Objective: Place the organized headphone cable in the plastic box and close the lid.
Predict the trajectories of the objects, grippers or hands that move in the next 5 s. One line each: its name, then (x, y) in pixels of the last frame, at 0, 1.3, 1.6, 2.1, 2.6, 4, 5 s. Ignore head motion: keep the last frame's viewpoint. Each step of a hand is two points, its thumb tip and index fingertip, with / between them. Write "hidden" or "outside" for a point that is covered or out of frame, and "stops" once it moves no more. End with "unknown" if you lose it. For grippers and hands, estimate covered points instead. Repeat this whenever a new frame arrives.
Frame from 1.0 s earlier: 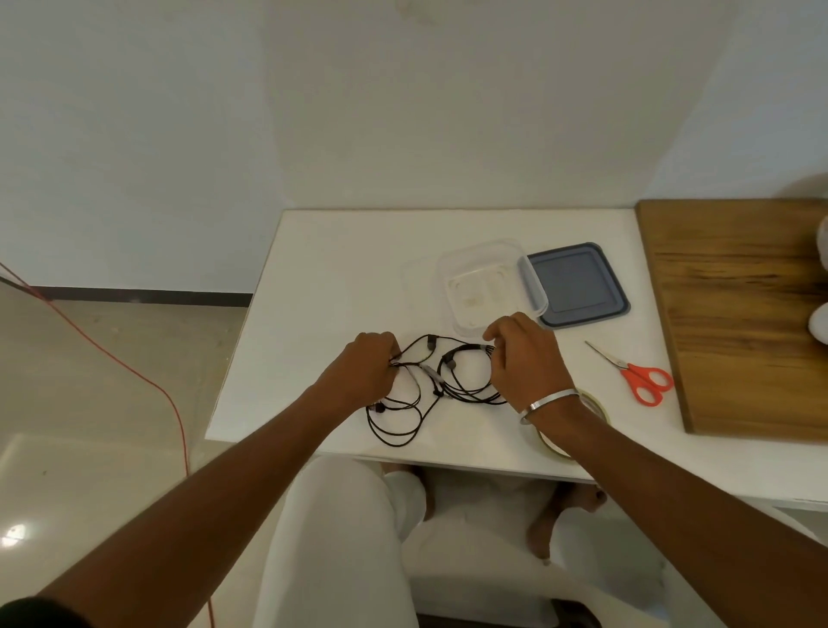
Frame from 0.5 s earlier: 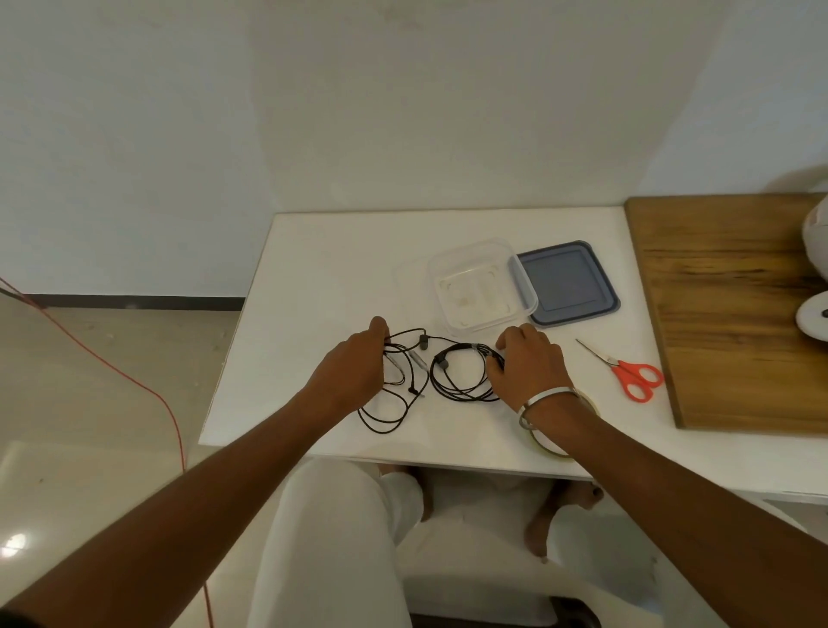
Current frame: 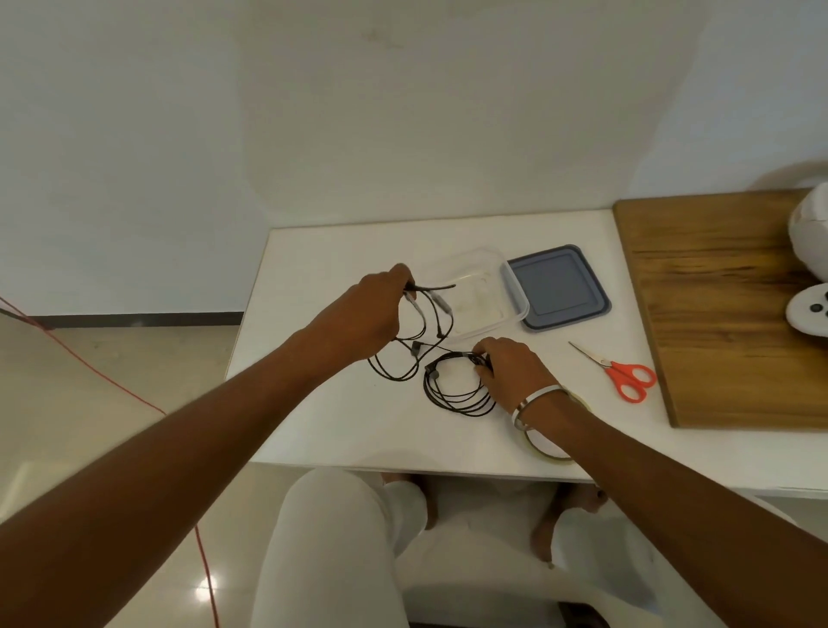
black wired earphones: (409, 334) (491, 303) (464, 313) (464, 313) (464, 313) (464, 313) hidden
coiled black cable: (459, 383) (525, 317) (504, 243) (462, 298) (447, 336) (454, 336) hidden
clear plastic box: (472, 294) (472, 294) (472, 294) (463, 314) (459, 338) (461, 341) (461, 358)
blue-gray square lid: (558, 287) (558, 287) (558, 287) (558, 287) (558, 287) (557, 214) (451, 328)
left hand: (381, 300)/(410, 288) (479, 292)/(456, 280) (445, 272)/(435, 251) (417, 294)/(419, 289) (408, 314)/(412, 311) (398, 320)/(396, 308) (422, 326)/(409, 309)
right hand: (477, 362)/(478, 356) (547, 304)/(536, 299) (528, 239)/(519, 231) (483, 285)/(483, 291) (475, 318)/(483, 326) (587, 244)/(590, 242) (504, 319)/(510, 314)

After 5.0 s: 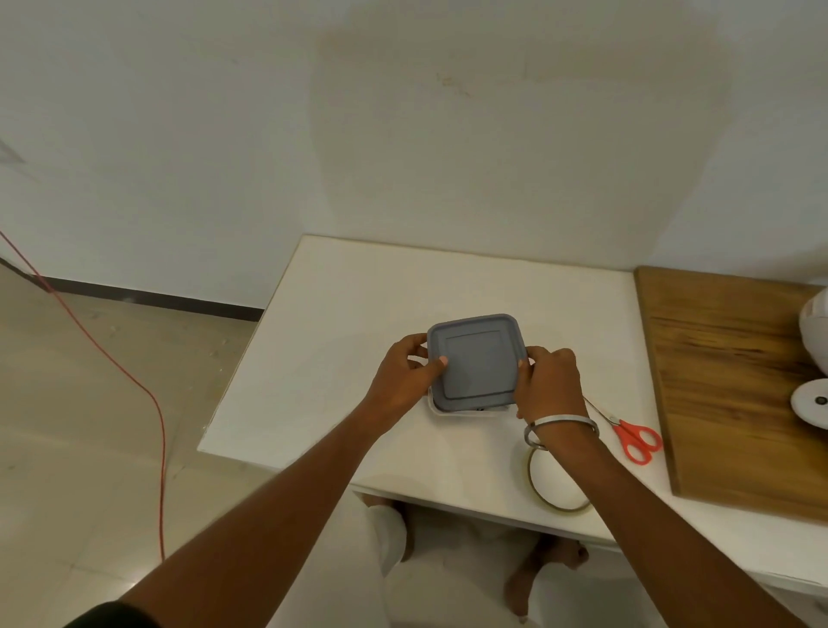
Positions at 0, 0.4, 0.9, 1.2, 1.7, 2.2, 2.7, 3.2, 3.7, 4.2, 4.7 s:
clear plastic box: (474, 392) (478, 392) (475, 392) (474, 393) (473, 391) (480, 376) (535, 335) (584, 317) (594, 315) (604, 317) (604, 317)
blue-gray square lid: (476, 363) (480, 370) (478, 370) (478, 371) (477, 369) (484, 353) (541, 314) (593, 295) (601, 293) (610, 294) (610, 294)
left hand: (442, 354)/(430, 336) (444, 366)/(426, 336) (441, 368)/(436, 326) (440, 368)/(435, 328) (447, 411)/(434, 329) (455, 394)/(440, 323) (519, 348)/(496, 297) (568, 326)/(546, 284) (577, 325)/(560, 281) (570, 320)/(535, 284) (560, 468)/(542, 436)
right hand: (523, 361)/(527, 357) (523, 374)/(534, 358) (516, 376)/(519, 378) (517, 358)/(529, 372) (512, 365)/(523, 372) (524, 355)/(529, 353) (585, 316)/(583, 313) (638, 301)/(633, 302) (649, 298)/(644, 301) (675, 311)/(671, 319) (608, 428)/(612, 415)

